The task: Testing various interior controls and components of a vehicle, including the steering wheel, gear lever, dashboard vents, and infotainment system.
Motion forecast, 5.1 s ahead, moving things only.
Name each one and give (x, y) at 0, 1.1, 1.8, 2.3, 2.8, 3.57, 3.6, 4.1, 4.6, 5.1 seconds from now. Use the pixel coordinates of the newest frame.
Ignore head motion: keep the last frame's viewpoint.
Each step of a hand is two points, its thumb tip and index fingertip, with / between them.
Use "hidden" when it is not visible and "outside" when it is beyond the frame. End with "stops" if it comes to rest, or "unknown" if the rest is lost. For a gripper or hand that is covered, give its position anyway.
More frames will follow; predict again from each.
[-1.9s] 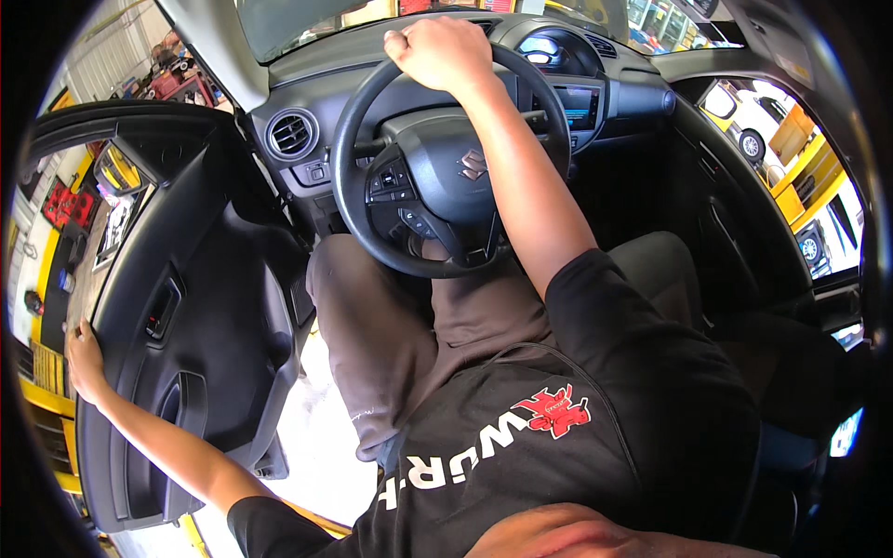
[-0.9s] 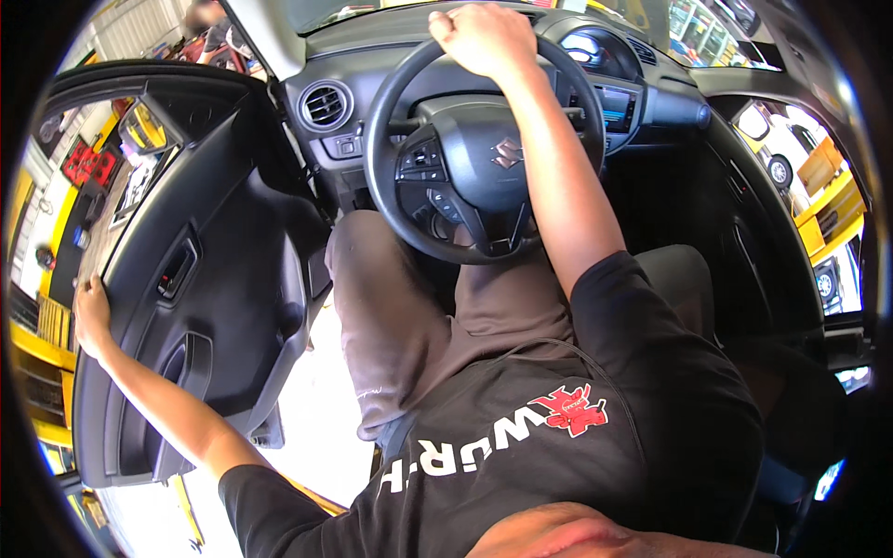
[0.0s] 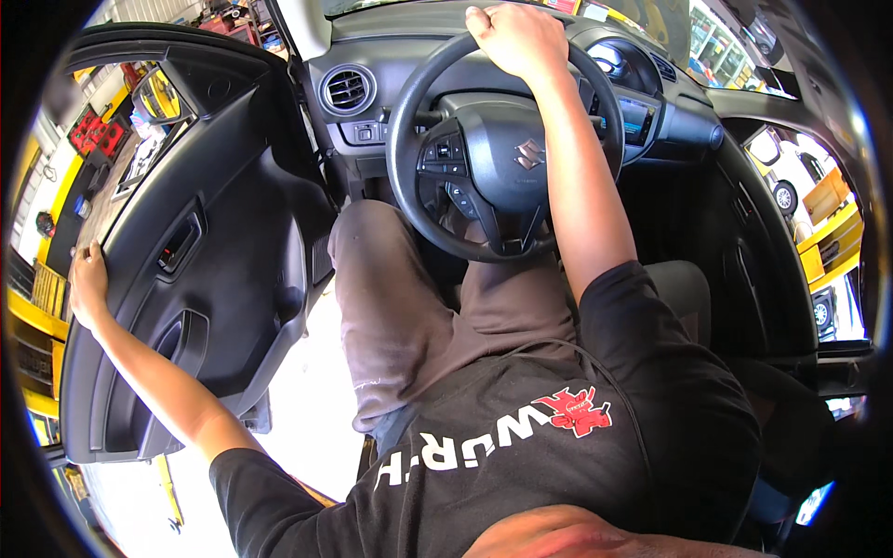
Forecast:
left hand: (91, 242)/(84, 250) (91, 238)/(83, 245) (89, 231)/(82, 242) (82, 234)/(78, 241) (79, 234)/(82, 240) (240, 259)/(232, 246) (262, 261)/(251, 248) (322, 253)/(294, 233) (340, 250)/(307, 226) (352, 264)/(318, 236)
right hand: (475, 11)/(487, 28) (477, 7)/(494, 23) (587, 249)/(587, 239) (553, 253)/(574, 235) (541, 260)/(576, 234) (593, 166)/(594, 150) (591, 165)/(593, 149) (552, 219)/(565, 198) (542, 227)/(561, 204) (544, 225)/(560, 203)

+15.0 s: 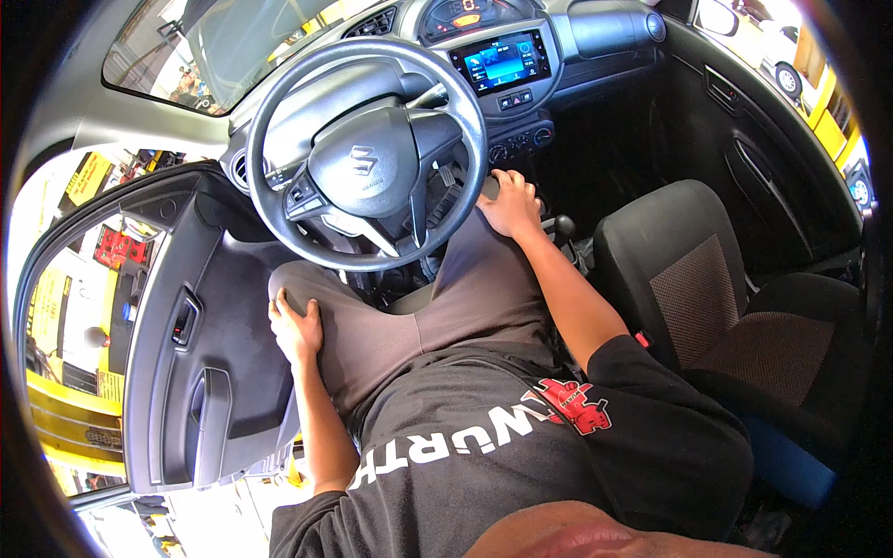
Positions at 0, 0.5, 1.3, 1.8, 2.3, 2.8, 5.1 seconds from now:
black Suzuki steering wheel: (366, 158) (366, 158) (366, 158) (376, 154) stops

